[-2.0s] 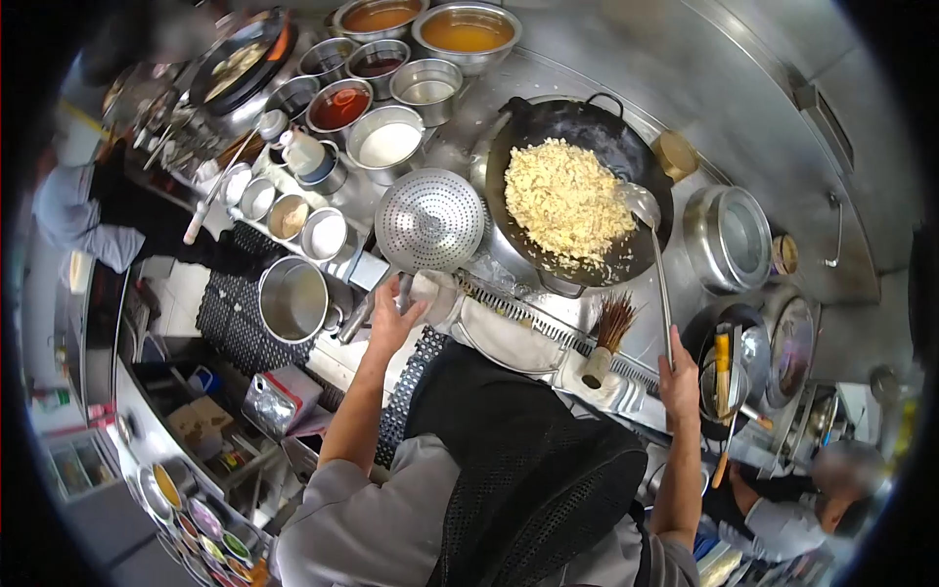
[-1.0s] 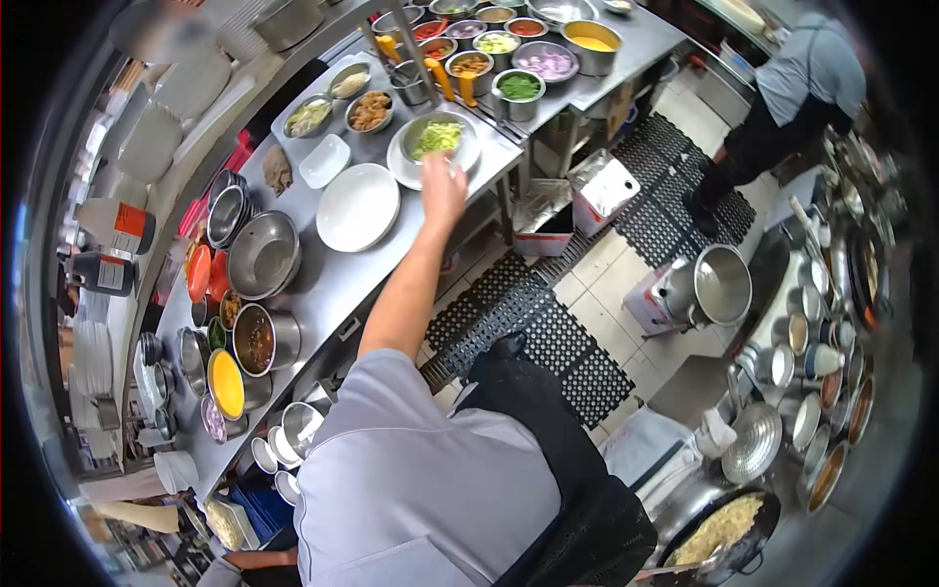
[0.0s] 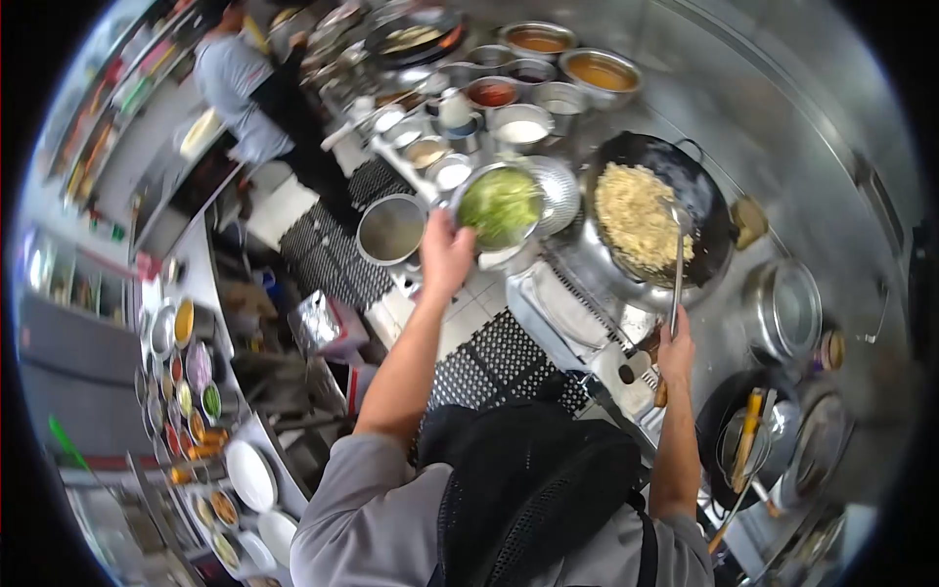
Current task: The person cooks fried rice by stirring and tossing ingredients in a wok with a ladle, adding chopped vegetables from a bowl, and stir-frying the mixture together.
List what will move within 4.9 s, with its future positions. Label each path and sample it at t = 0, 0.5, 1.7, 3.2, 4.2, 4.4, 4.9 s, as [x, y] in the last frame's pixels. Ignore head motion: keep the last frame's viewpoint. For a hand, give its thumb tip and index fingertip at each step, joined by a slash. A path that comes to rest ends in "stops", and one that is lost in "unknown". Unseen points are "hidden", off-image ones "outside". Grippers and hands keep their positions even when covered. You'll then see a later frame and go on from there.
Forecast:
large black wok: [657, 210] [657, 210] [657, 210] [657, 210] [648, 215] [647, 213] [643, 229]
steel ladle with wooden handle: [678, 282] [727, 286] hidden [675, 224] [698, 250] [679, 236] [685, 311]
small steel bowl: [497, 207] [691, 142] [252, 570] hidden hidden hidden hidden
folded white cloth: [506, 258] [506, 258] [506, 258] [529, 252] [614, 276] [618, 272] [600, 292]
chopped green vegetables: [499, 207] [687, 200] hidden [654, 200] [650, 188] [641, 179] [649, 188]
left hand: [464, 231]/[455, 227] [677, 146]/[683, 139] [260, 572]/[263, 571] [535, 253]/[527, 231] [624, 267]/[622, 263] [632, 259]/[631, 259] [613, 279]/[618, 280]
right hand: [667, 333]/[682, 311] [736, 370]/[744, 340] [544, 278]/[548, 254] [680, 260]/[685, 249] [710, 299]/[713, 273] [681, 293]/[690, 271] [701, 380]/[703, 362]

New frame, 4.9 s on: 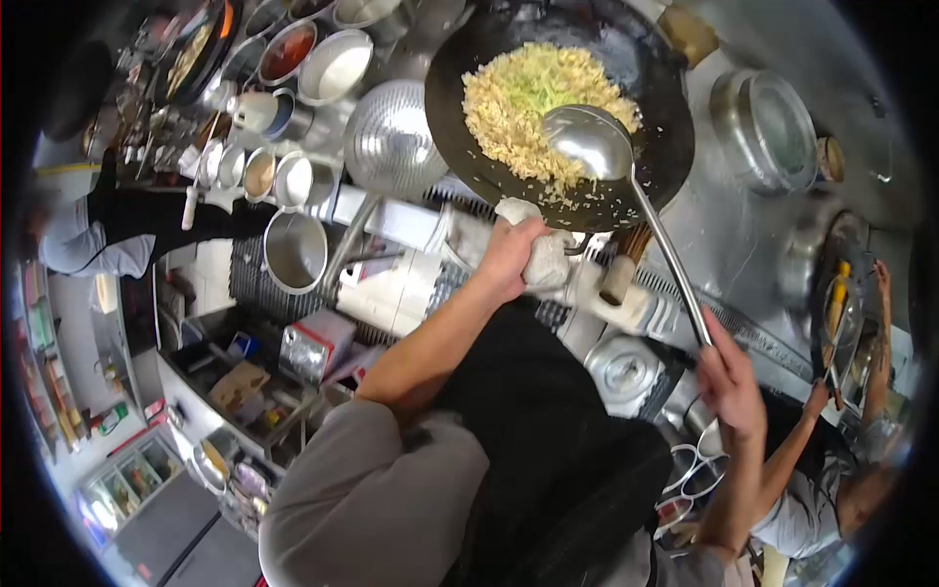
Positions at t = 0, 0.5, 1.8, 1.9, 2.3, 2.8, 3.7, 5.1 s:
large black wok: [559, 112] [553, 166] [556, 129] [555, 128] [560, 122] [554, 129] [556, 144] [561, 64]
steel ladle with wooden handle: [663, 242] [617, 219] [615, 236] [603, 189] [590, 264] [607, 196] [605, 190] outside
folded white cloth: [536, 247] [516, 310] [526, 246] [519, 277] [525, 259] [519, 289] [515, 300] [531, 178]
chopped green vegetables: [540, 76] [572, 100] [587, 117] [608, 57] hidden hidden hidden hidden
egg fried rice: [543, 112] [563, 104] [550, 130] [568, 73] [555, 135] [564, 73] [578, 64] [539, 40]
left hand: [545, 228]/[553, 219] [530, 297]/[534, 274] [536, 233]/[545, 229] [527, 263]/[531, 248] [528, 245]/[534, 235] [522, 280]/[527, 263] [529, 283]/[533, 263] [539, 168]/[537, 161]
right hand: [706, 352]/[705, 313] [645, 323]/[656, 281] [662, 335]/[664, 289] [632, 290]/[639, 250] [640, 381]/[645, 336] [634, 295]/[643, 258] [629, 294]/[637, 258] outside

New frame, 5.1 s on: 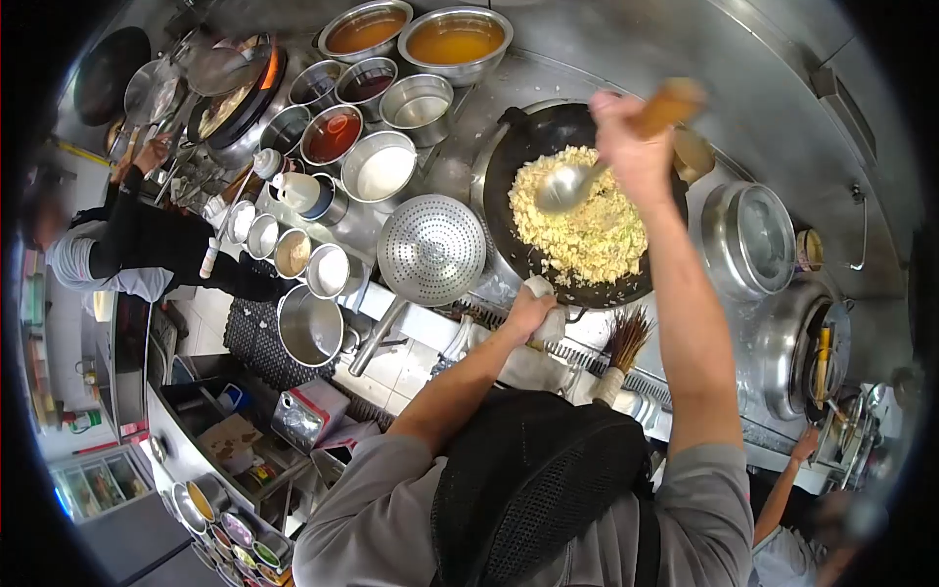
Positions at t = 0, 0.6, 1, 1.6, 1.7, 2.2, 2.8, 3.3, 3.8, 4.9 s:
steel ladle with wooden handle: [609, 157] [632, 278] [653, 265] [696, 170] [651, 166] [620, 148] [610, 115] [577, 217] [700, 264] [665, 141]
egg fried rice: [580, 214] [568, 215] [579, 198] [556, 170] [561, 176] [563, 192] [569, 193] [573, 192] [575, 183] [561, 183]
right hand: [606, 89]/[611, 117] [597, 247]/[622, 274] [703, 245]/[691, 267] [763, 98]/[753, 134] [672, 107]/[673, 130] [598, 74]/[616, 95] [609, 32]/[616, 68] [540, 205]/[571, 227] [748, 220]/[743, 256] [677, 47]/[692, 85]

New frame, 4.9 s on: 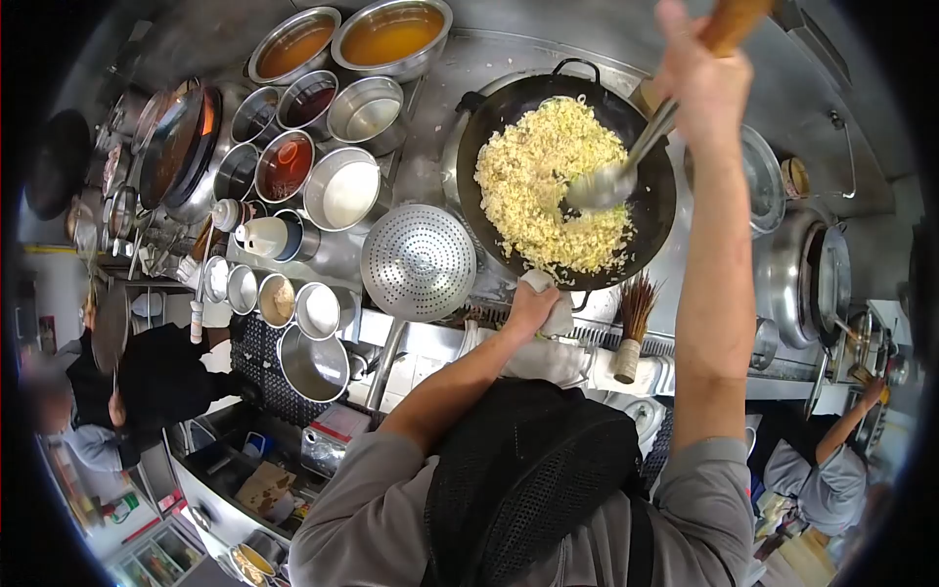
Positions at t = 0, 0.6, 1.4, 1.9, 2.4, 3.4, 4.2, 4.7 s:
large black wok: [566, 182] [566, 182] [607, 312] [598, 264] [596, 231] [567, 189] stops
steel ladle with wooden handle: [663, 117] [640, 161] [723, 431] [689, 345] [785, 354] [668, 200] [651, 146] [676, 145]
folded white cloth: [549, 301] [551, 303] [569, 413] [580, 383] [574, 359] [562, 308] [557, 305] [555, 303]
egg fried rice: [553, 183] [573, 202] [640, 335] [615, 273] [640, 258] [556, 177] [560, 200] [590, 239]
left hand: [554, 291]/[552, 285] [562, 292]/[559, 282] [573, 395]/[582, 391] [581, 366]/[580, 352] [579, 345]/[577, 331] [573, 301]/[570, 297] [563, 295]/[562, 289] [564, 292]/[559, 282]
right hand: [663, 8]/[686, 51] [652, 89]/[658, 124] [732, 416]/[723, 421] [695, 315]/[694, 333] [855, 319]/[826, 351] [713, 161]/[705, 195] [642, 53]/[660, 84] [689, 73]/[697, 116]

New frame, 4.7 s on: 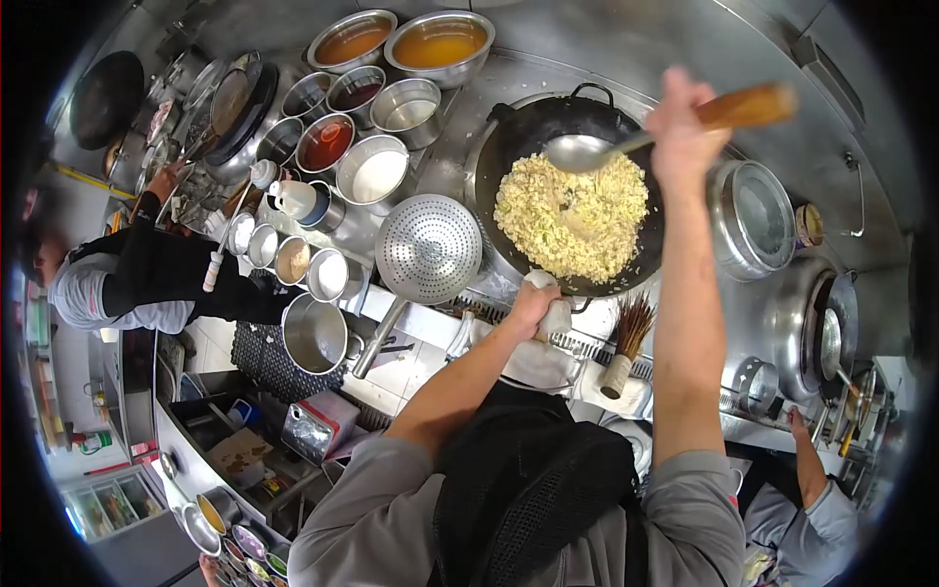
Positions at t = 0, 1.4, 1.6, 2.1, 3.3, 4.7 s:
large black wok: [577, 197] [585, 285] [592, 254] [582, 285] [576, 194] [570, 188]
steel ladle with wooden handle: [653, 134] [697, 352] [656, 333] [676, 359] [629, 201] [634, 129]
folded white cloth: [549, 301] [547, 411] [569, 368] [547, 413] [563, 304] [552, 301]
egg fried rice: [572, 213] [616, 249] [597, 253] [600, 256] [563, 199] [551, 176]
left hand: [559, 291]/[556, 281] [559, 383]/[561, 364] [571, 351]/[570, 344] [566, 370]/[566, 359] [573, 289]/[569, 277] [553, 292]/[553, 286]
right hand: [663, 72]/[672, 108] [693, 328]/[697, 347] [664, 318]/[665, 336] [672, 357]/[674, 372] [650, 155]/[653, 184] [618, 53]/[634, 74]

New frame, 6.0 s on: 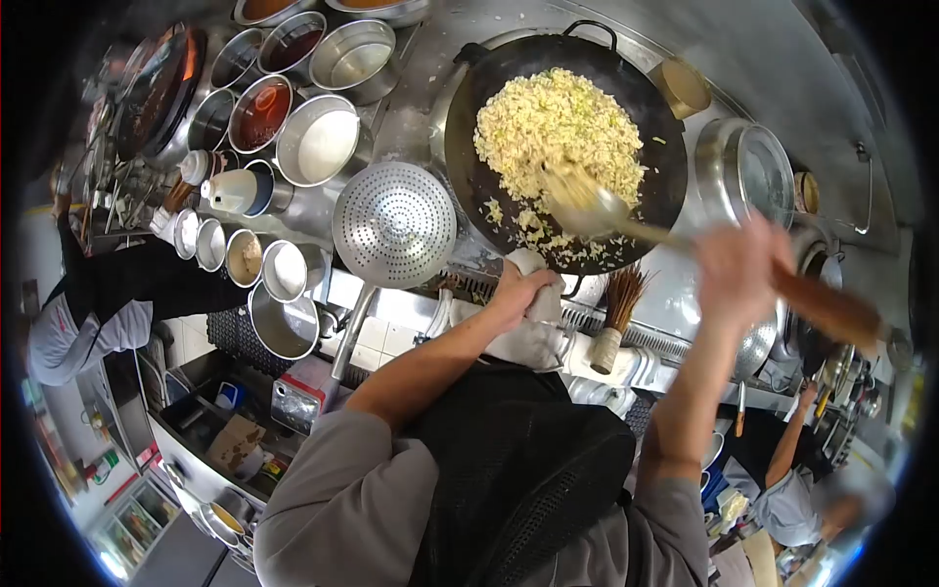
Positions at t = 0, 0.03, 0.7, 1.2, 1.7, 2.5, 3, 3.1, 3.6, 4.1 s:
large black wok: [566, 154] [566, 154] [566, 154] [566, 154] [573, 185] [580, 235] [596, 258] [590, 234] [576, 232] [571, 163]
steel ladle with wooden handle: [687, 245] [705, 271] [717, 138] [661, 106] [667, 192] [691, 402] [666, 435] [664, 386] [735, 382] [655, 234]
folded white cloth: [537, 283] [538, 284] [534, 284] [535, 283] [538, 310] [544, 372] [569, 366] [564, 358] [546, 370] [556, 286]
egg fried rice: [559, 144] [558, 144] [540, 142] [551, 172] [570, 225] [621, 255] [627, 280] [609, 266] [612, 246] [567, 187]
left hand: [555, 279]/[537, 256] [554, 277]/[539, 257] [546, 276]/[545, 269] [544, 273]/[542, 268] [551, 288]/[551, 270] [551, 361]/[548, 338] [576, 359]/[579, 345] [570, 345]/[568, 326] [557, 358]/[553, 329] [565, 276]/[557, 260]
right hand: [745, 217]/[731, 242] [740, 225]/[728, 253] [789, 55]/[788, 79] [710, 45]/[713, 73] [684, 93]/[697, 127] [678, 398]/[680, 408] [657, 438]/[654, 445] [654, 379]/[655, 383] [783, 364]/[770, 386] [689, 201]/[690, 231]

